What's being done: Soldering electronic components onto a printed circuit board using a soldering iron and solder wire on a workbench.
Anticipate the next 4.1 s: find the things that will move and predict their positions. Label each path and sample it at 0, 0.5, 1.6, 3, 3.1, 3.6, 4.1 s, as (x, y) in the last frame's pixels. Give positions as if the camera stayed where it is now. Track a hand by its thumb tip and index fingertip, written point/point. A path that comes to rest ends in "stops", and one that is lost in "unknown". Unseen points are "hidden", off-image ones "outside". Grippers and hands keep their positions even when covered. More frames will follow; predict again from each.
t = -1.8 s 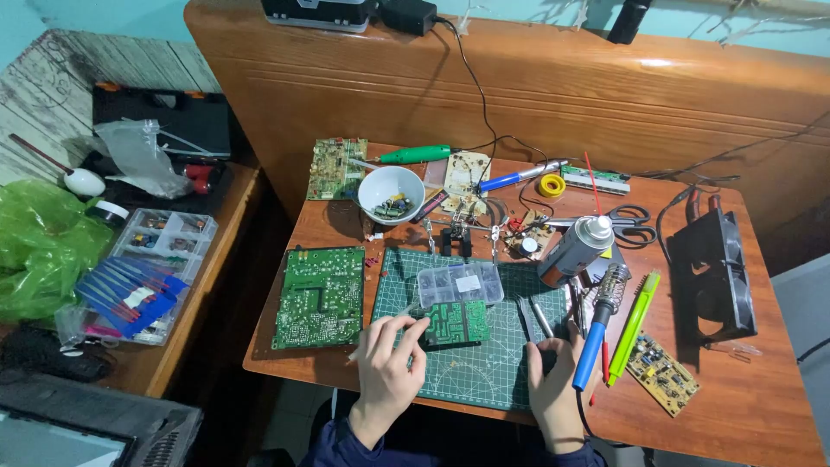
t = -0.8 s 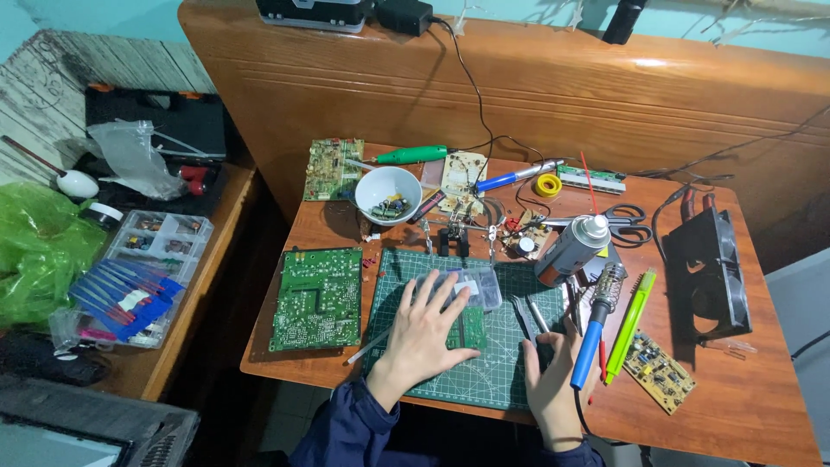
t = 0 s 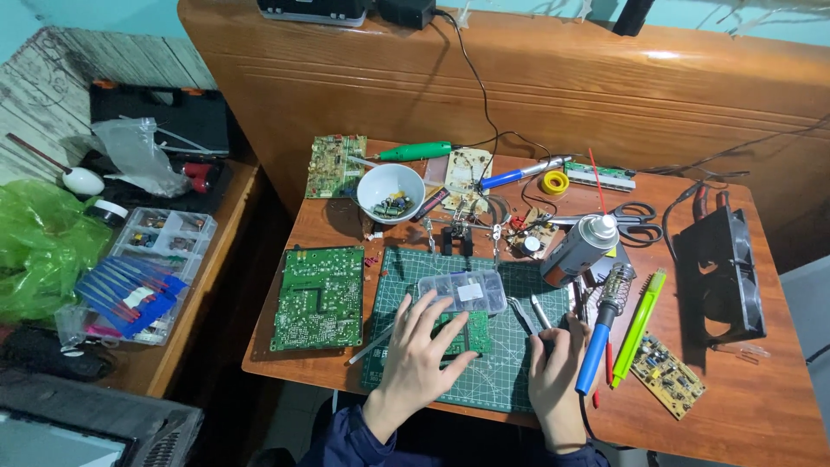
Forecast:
blue-handled soldering iron: (600, 336) (600, 336) (608, 349) (542, 378) (544, 374) (535, 385) (530, 387)
black tweezers: (523, 320) (480, 357) (446, 337) stops
left hand: (476, 352)/(464, 316) (483, 371)/(476, 345) (455, 347)/(460, 336) (469, 355)/(436, 342) (471, 362)/(441, 343) (460, 353)/(438, 340) (458, 351)/(436, 345)
right hand: (535, 336)/(546, 339) (506, 371)/(503, 362) (603, 350)/(619, 324) (530, 366)/(539, 367) (532, 365)/(543, 359) (537, 374)/(539, 384) (527, 374)/(530, 387)

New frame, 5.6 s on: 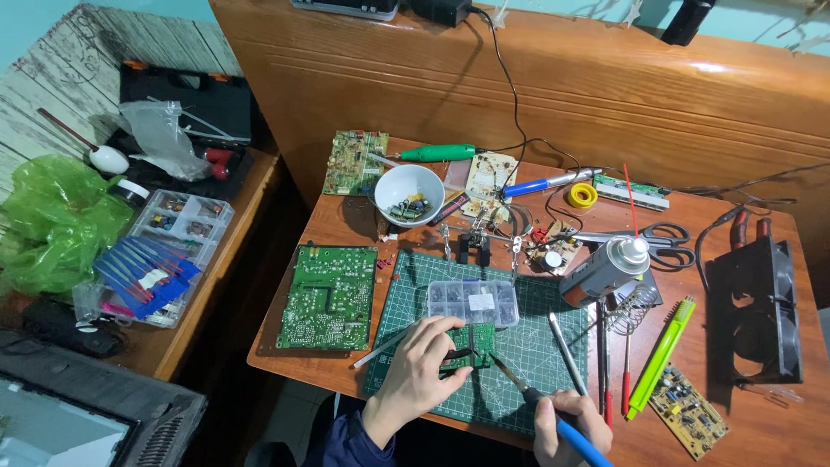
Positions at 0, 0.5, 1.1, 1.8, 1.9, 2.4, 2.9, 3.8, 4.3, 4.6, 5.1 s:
right hand: (546, 397)/(549, 411) (546, 399)/(547, 412) (542, 399)/(546, 414) (548, 397)/(550, 412) (545, 397)/(547, 414) (550, 402)/(550, 418) (539, 404)/(542, 421) (543, 407)/(541, 429) (543, 403)/(544, 420) stops

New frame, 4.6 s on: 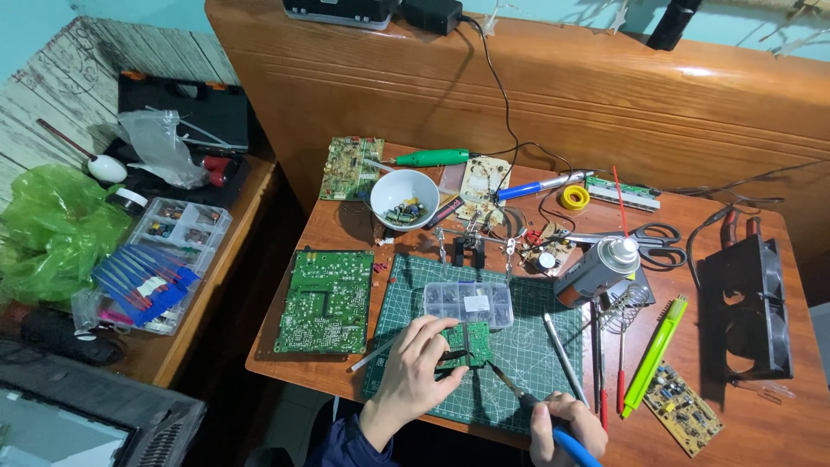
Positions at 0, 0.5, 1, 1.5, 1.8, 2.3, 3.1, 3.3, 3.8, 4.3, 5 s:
right hand: (542, 401)/(541, 419) (540, 402)/(541, 419) (541, 400)/(543, 415) (547, 400)/(546, 415) (545, 398)/(545, 413) (543, 401)/(541, 416) (526, 399)/(531, 413) stops

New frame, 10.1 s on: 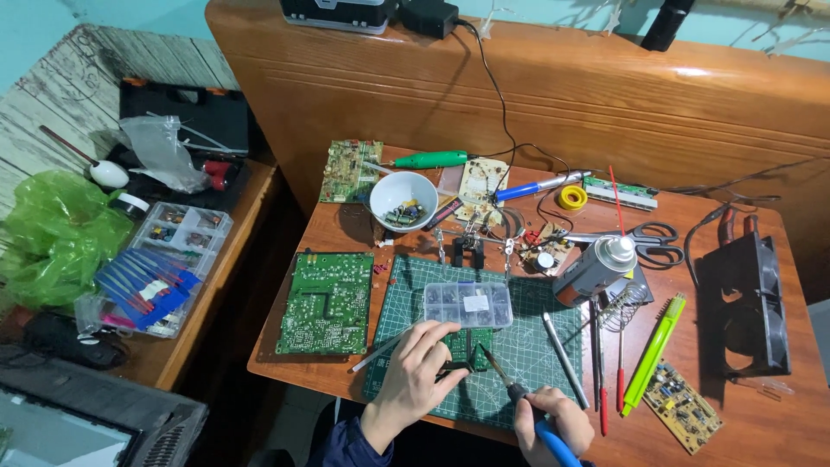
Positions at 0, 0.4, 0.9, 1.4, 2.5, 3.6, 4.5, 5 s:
blue-handled soldering iron: (528, 406) (525, 405) (524, 406) (524, 405) (543, 412) (544, 410) (536, 412) (534, 412)
right hand: (521, 396)/(525, 404) (518, 397)/(522, 403) (515, 397)/(520, 405) (517, 396)/(520, 402) (543, 402)/(544, 406) (545, 402)/(547, 404) (534, 402)/(535, 415) (533, 401)/(533, 416)

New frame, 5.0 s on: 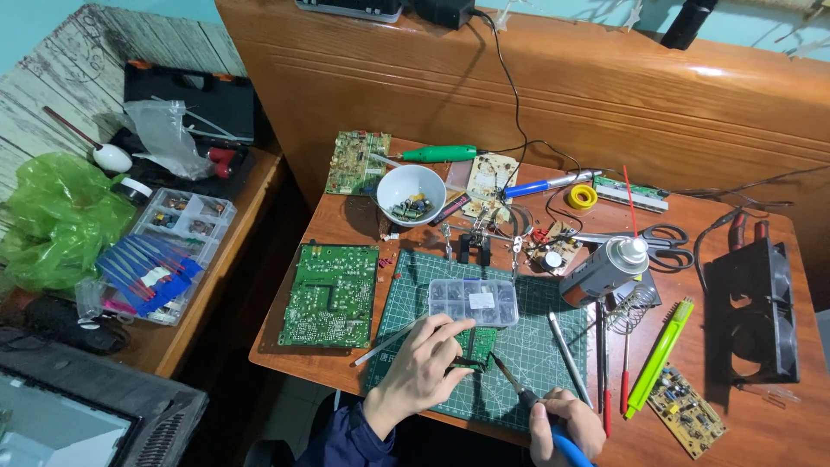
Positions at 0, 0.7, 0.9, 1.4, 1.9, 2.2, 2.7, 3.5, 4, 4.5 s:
blue-handled soldering iron: (539, 413) (539, 412) (542, 415) (542, 416) (549, 417) (551, 417) (562, 424) stops
black tweezers: (466, 362) (466, 363) (467, 364) (466, 362) (465, 352) (465, 351) (470, 379) (490, 383) stops
left hand: (471, 370)/(451, 360) (470, 371)/(450, 361) (470, 373)/(451, 361) (472, 371)/(451, 360) (474, 371)/(452, 352) (478, 374)/(453, 350) (458, 383)/(450, 396) (488, 394)/(486, 379) (484, 394)/(485, 384) (482, 397)/(486, 381)
right hand: (539, 401)/(538, 416) (537, 400)/(538, 418) (541, 404)/(542, 421) (541, 403)/(541, 422) (551, 406)/(549, 420) (554, 406)/(553, 419) (573, 418)/(570, 419) stops

